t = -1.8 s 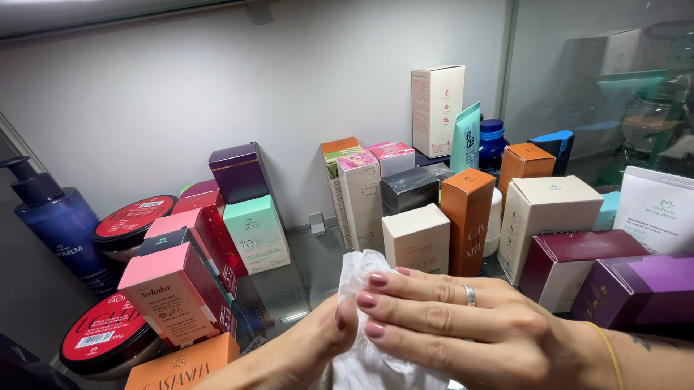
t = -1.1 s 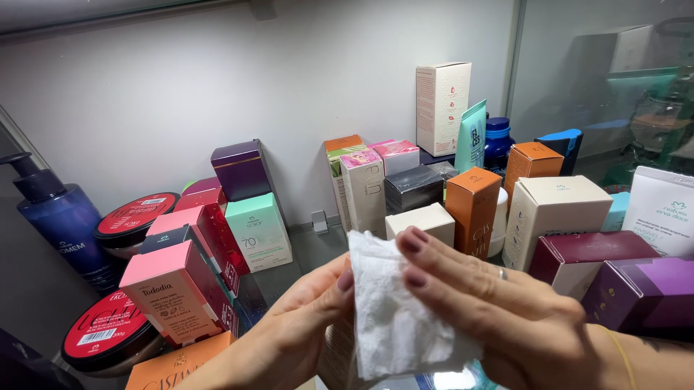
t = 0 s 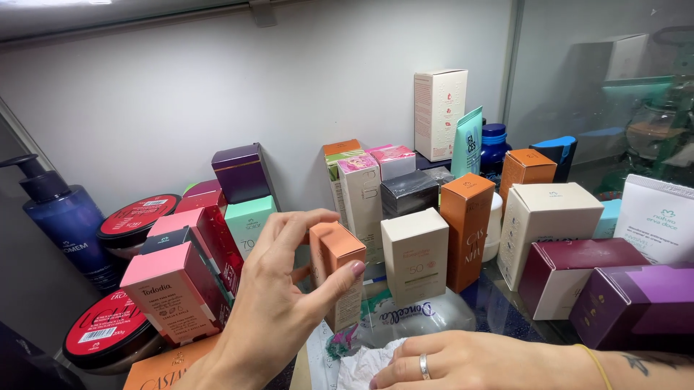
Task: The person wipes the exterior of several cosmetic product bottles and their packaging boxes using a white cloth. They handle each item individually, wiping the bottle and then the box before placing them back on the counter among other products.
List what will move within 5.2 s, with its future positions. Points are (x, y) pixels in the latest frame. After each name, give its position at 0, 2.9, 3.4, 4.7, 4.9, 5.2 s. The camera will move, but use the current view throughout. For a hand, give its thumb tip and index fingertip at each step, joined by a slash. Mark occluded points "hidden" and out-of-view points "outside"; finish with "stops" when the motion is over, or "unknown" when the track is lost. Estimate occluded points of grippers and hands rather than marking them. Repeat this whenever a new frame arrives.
white cleaning cloth: (367, 366) (391, 359) (370, 353) (366, 384) stops
peach SPF 50 sunscreen box: (339, 275) (487, 251) stops
mint green SPF 70 sunscreen box: (249, 225) (288, 242) (281, 244) (335, 308) (335, 318) (330, 327)
left hand: (355, 264)/(341, 222) (261, 225)/(278, 212) (238, 244)/(256, 244) (354, 385)/(369, 253) outside/(343, 301) outside/(335, 311)
right hand: outside outside (402, 364)/(383, 362) (367, 311)/(358, 302) (365, 324)/(350, 302) (353, 335)/(345, 310)

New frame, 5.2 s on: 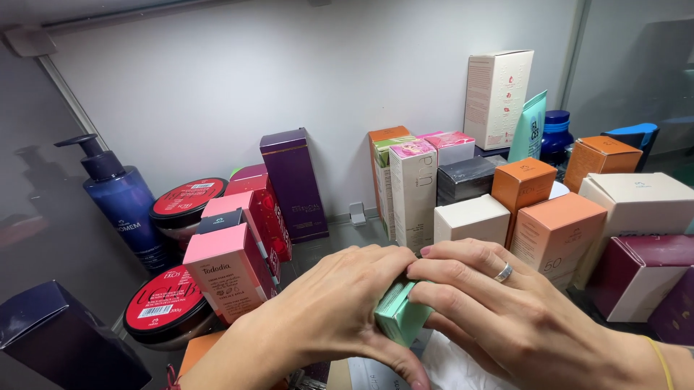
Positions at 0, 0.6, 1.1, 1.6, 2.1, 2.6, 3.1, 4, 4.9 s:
white cleaning cloth: (455, 368) (455, 368) (455, 368) (455, 368) (455, 368) (455, 368) (455, 368) (455, 368) (464, 387)
mint green SPF 70 sunscreen box: (401, 309) (394, 278) (391, 267) (382, 253) (359, 237) (352, 229) (339, 228) (328, 224) (328, 224)
white sunscreen bottle with mint cap: hidden hidden hidden hidden (416, 269) (430, 249) (437, 242) (418, 255) (425, 281)
left hand: outside/(397, 294) (423, 348)/(392, 248) (414, 287)/(388, 234) (384, 224)/(374, 218) (367, 214)/(385, 216) (364, 253)/(359, 198) (354, 231)/(328, 170) (439, 295)/(426, 263) (419, 282)/(419, 269)
right hand: (424, 318)/(415, 292) (427, 335)/(430, 308) (441, 317)/(414, 312) (430, 301)/(416, 234) (424, 301)/(403, 276) (441, 267)/(412, 247) (456, 268)/(433, 232) (440, 279)/(433, 236) outside/(451, 387)

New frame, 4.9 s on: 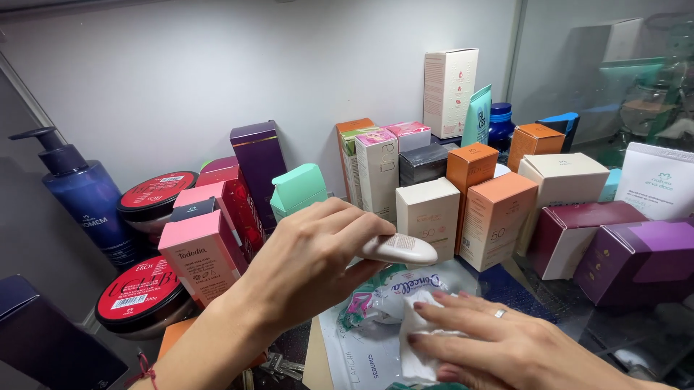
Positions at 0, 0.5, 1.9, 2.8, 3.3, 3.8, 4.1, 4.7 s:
white cleaning cloth: (425, 336) (352, 249) (398, 243) (366, 220) (367, 213) (370, 224) (339, 265) (362, 198)
white sunscreen bottle with mint cap: (390, 249) (354, 273) (369, 194) (371, 205) (371, 216) (346, 201) (362, 217) (353, 232)
left hand: (385, 252)/(384, 239) (370, 262)/(355, 254) (376, 206)/(369, 207) (300, 185)/(396, 192) (307, 187)/(406, 199) (322, 176)/(374, 184) (332, 188)/(373, 196) (323, 176)/(399, 182)
right hand: (446, 374)/(416, 343) (384, 285)/(361, 266) (404, 253)/(406, 243) (397, 269)/(359, 247) (391, 269)/(360, 238) (392, 268)/(363, 242) (393, 317)/(340, 295) (365, 292)/(362, 206)

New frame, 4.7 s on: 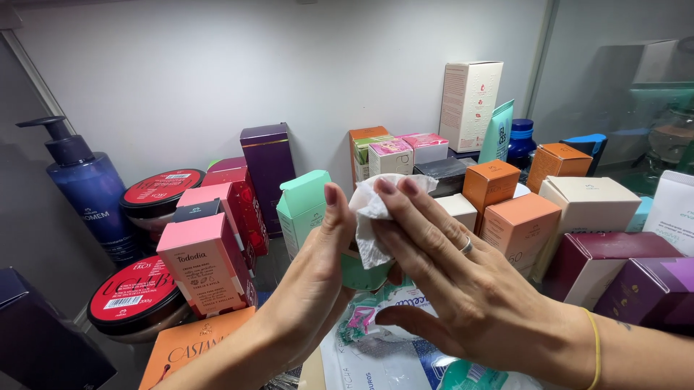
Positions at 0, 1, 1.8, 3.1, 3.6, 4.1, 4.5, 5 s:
white cleaning cloth: (377, 211) (372, 295) (391, 320) (404, 312) stops
mint green SPF 70 sunscreen box: (304, 214) (304, 214) (304, 214) (304, 214) (339, 221) (374, 235) (387, 233) (378, 234)
white sunscreen bottle with mint cap: (367, 249) (342, 218) (340, 222) (388, 152) (407, 153) (398, 185) (411, 182) (412, 216)
left hand: (338, 188)/(418, 198) (319, 176)/(347, 183) (316, 175)/(325, 172) (338, 179)/(282, 162) (338, 246)/(318, 213) (358, 218)/(360, 247) (374, 220)/(392, 221) (357, 221)/(368, 237)
right hand: (373, 313)/(379, 222) (425, 345)/(394, 323) (384, 369)/(395, 337) (391, 181)/(375, 119) (408, 183)/(397, 126) (398, 202)/(389, 162) (406, 196)/(405, 151) (420, 189)/(400, 188)

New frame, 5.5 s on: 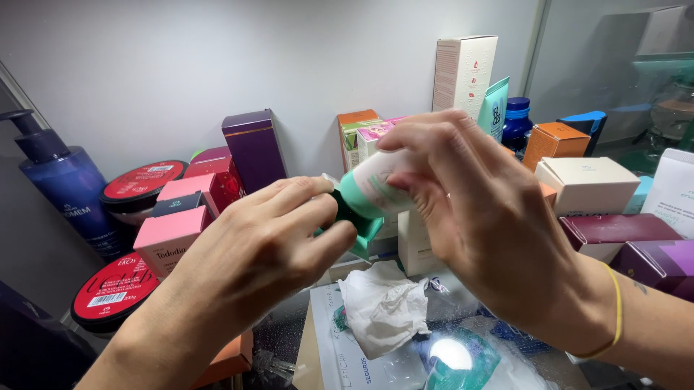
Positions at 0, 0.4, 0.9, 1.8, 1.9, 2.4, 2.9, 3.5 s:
mint green SPF 70 sunscreen box: (349, 225) (347, 225) (352, 228) (363, 241) (361, 235) (342, 232) (343, 240) (341, 246)
white sunscreen bottle with mint cap: (385, 182) (393, 167) (388, 174) (363, 225) hidden hidden hidden hidden
left hand: (323, 213)/(323, 244) (326, 210)/(319, 243) (332, 217)/(315, 250) (355, 228)/(333, 229) (349, 226)/(330, 228) (336, 224)/(332, 127) (342, 253)/(348, 193) (332, 246)/(341, 202)
right hand: (397, 175)/(387, 145) (400, 158)/(405, 121) (396, 165)/(389, 127) (379, 215)/(346, 208) (381, 205)/(348, 201) (386, 204)/(354, 149) (358, 221)/(348, 192) (352, 239)/(351, 205)

